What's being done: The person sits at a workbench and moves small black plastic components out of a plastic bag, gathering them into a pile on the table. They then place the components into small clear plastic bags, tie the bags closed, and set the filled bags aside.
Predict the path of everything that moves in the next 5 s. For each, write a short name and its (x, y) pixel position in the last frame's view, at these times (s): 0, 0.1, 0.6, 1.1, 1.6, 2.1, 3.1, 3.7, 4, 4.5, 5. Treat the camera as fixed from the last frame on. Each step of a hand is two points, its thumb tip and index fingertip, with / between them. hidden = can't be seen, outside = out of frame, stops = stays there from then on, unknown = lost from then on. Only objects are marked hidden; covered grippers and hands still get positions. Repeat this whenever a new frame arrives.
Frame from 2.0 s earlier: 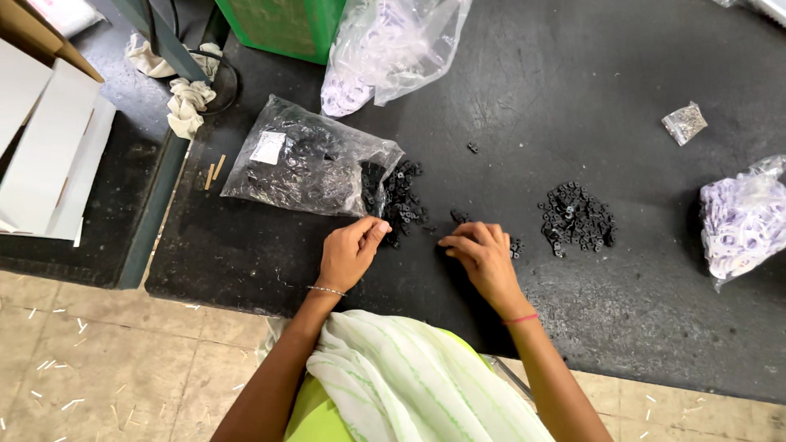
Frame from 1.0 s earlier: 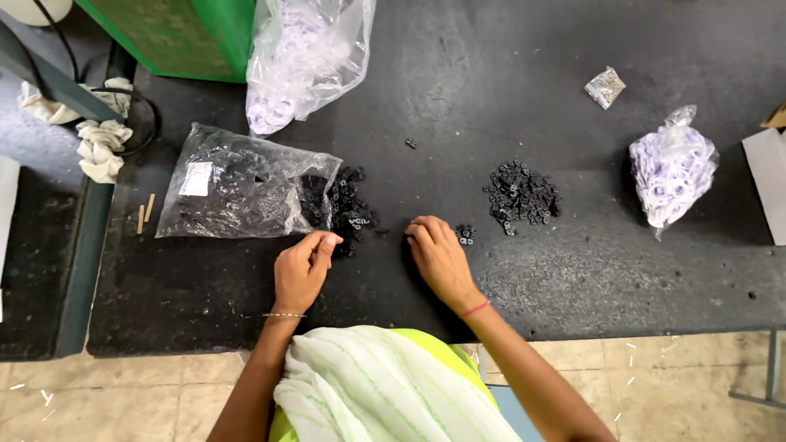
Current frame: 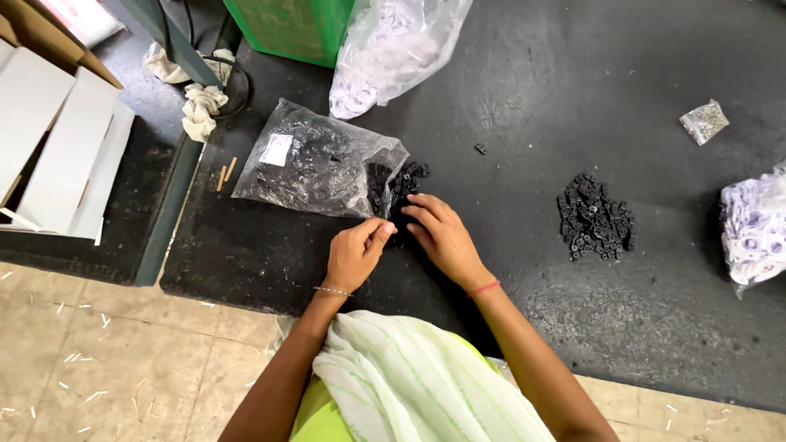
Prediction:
bunch of small black plastic components: (405, 206) (415, 216) (451, 220) (478, 215) (493, 209) (445, 212) (489, 204) (482, 216) (508, 228) (416, 203) (449, 209)
right hand: (411, 229)/(407, 213) (422, 225)/(420, 216) (513, 217)/(511, 206) (484, 216)/(480, 206) (504, 211)/(502, 199) (447, 216)/(446, 209) (495, 193)/(498, 187) (477, 217)/(479, 209) (500, 227)/(504, 219) (418, 208)/(424, 187) (447, 205)/(452, 196)

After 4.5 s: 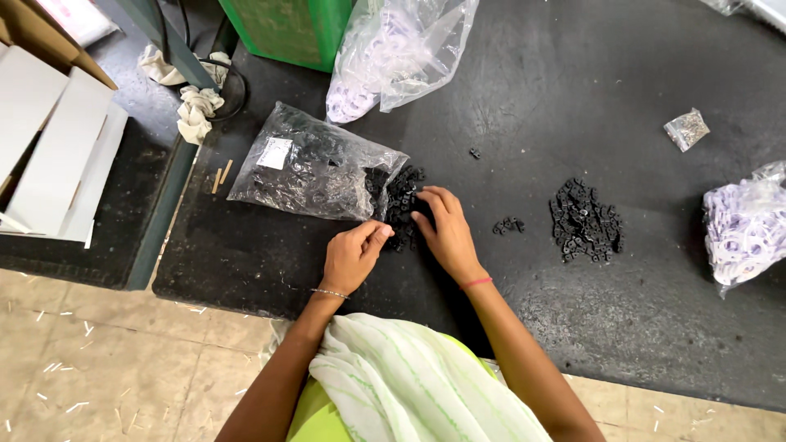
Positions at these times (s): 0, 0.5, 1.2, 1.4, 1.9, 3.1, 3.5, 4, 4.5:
bunch of small black plastic components: (415, 209) (445, 209) (458, 209) (459, 207) (454, 198) (465, 193) (458, 181) (553, 181) (434, 169)
right hand: (416, 214)/(422, 193) (445, 210)/(449, 202) (462, 220)/(464, 204) (463, 217)/(459, 203) (454, 216)/(454, 203) (449, 217)/(464, 189) (434, 212)/(444, 192) (517, 198)/(521, 194) (445, 177)/(447, 167)

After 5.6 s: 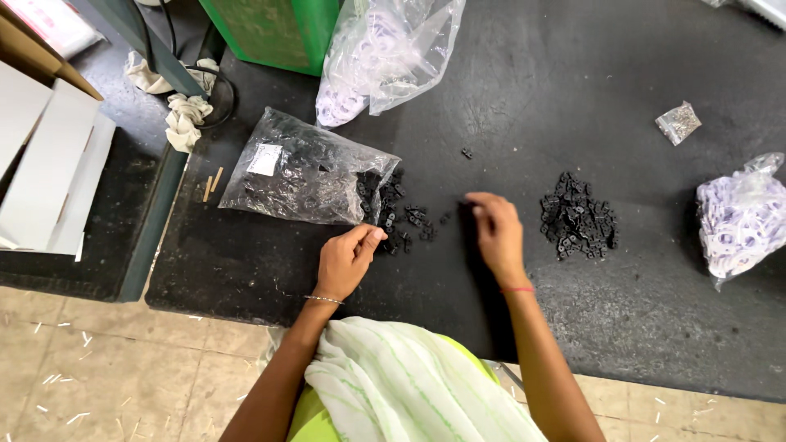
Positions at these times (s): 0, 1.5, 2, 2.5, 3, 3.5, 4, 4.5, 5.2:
bunch of small black plastic components: (418, 221) (469, 206) (472, 214) (467, 219) (474, 214) (443, 221) (432, 219) (427, 224) (417, 213)
right hand: (475, 208)/(470, 197) (469, 206)/(467, 195) (468, 223)/(468, 212) (457, 228)/(466, 218) (465, 219)/(473, 208) (429, 241)/(447, 210) (427, 238)/(434, 214) (424, 235)/(432, 219) (421, 218)/(423, 210)

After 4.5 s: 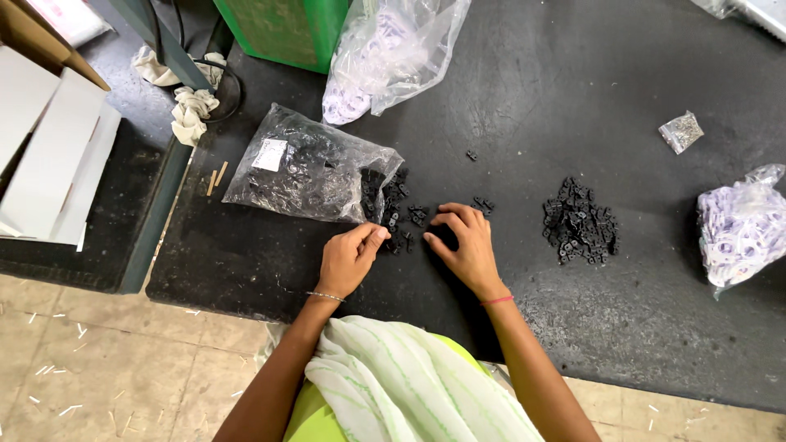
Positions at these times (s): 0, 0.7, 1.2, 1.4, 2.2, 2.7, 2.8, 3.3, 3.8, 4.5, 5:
bunch of small black plastic components: (432, 226) (423, 214) (442, 212) (425, 219) (528, 206) (435, 225) (428, 226) (442, 221) (481, 210) (475, 208) (429, 220)
right hand: (428, 236)/(436, 220) (425, 219)/(427, 211) (443, 215)/(443, 205) (424, 228)/(430, 211) (509, 207)/(512, 199) (451, 228)/(446, 218) (490, 221)/(484, 209) (452, 230)/(448, 210) (490, 218)/(490, 198) (482, 210)/(481, 198) (434, 218)/(427, 209)

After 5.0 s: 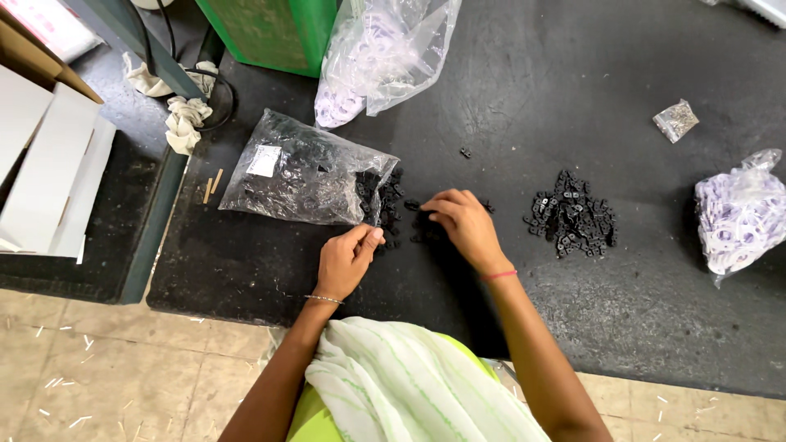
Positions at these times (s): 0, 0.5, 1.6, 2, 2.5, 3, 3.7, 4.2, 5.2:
bunch of small black plastic components: (429, 219) (442, 220) (472, 203) (432, 228) (439, 226) (441, 224) (441, 231) (423, 229) (463, 238)
right hand: (433, 217)/(426, 207) (446, 216)/(448, 210) (466, 205)/(469, 194) (439, 238)/(433, 219) (441, 233)/(442, 216) (438, 226)/(445, 214) (451, 241)/(450, 234) (423, 244)/(418, 232) (466, 246)/(470, 230)

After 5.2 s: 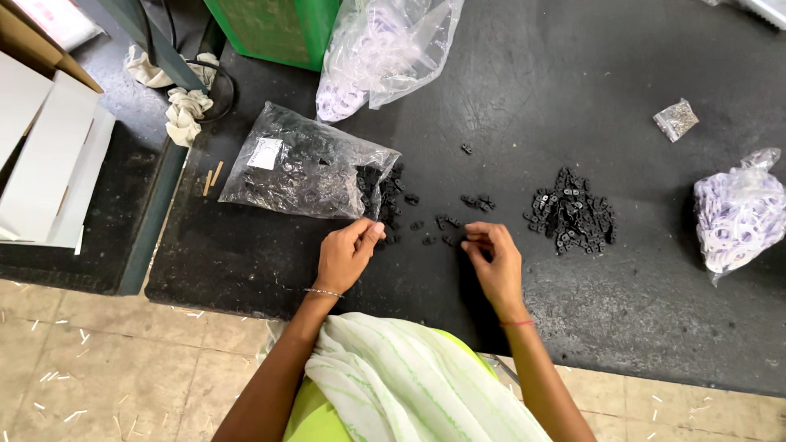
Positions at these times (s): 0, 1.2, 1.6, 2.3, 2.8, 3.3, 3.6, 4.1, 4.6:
bunch of small black plastic components: (462, 236) (530, 203) (413, 203) (444, 223) (450, 248) (491, 240) (569, 219) stops
left hand: (381, 225)/(379, 236) (384, 233)/(383, 242) (387, 231)/(386, 241) (400, 228)/(404, 221) (417, 219)/(417, 212) (411, 235)/(411, 231) (409, 238)/(415, 230) (396, 225)/(394, 220) (406, 257)/(385, 223)
right hand: (465, 244)/(469, 228) (510, 205)/(513, 196) (420, 213)/(417, 200) (451, 221)/(442, 220) (463, 248)/(447, 240) (502, 241)/(496, 228) (585, 218)/(584, 207) (462, 222)/(455, 209) (419, 230)/(404, 195)

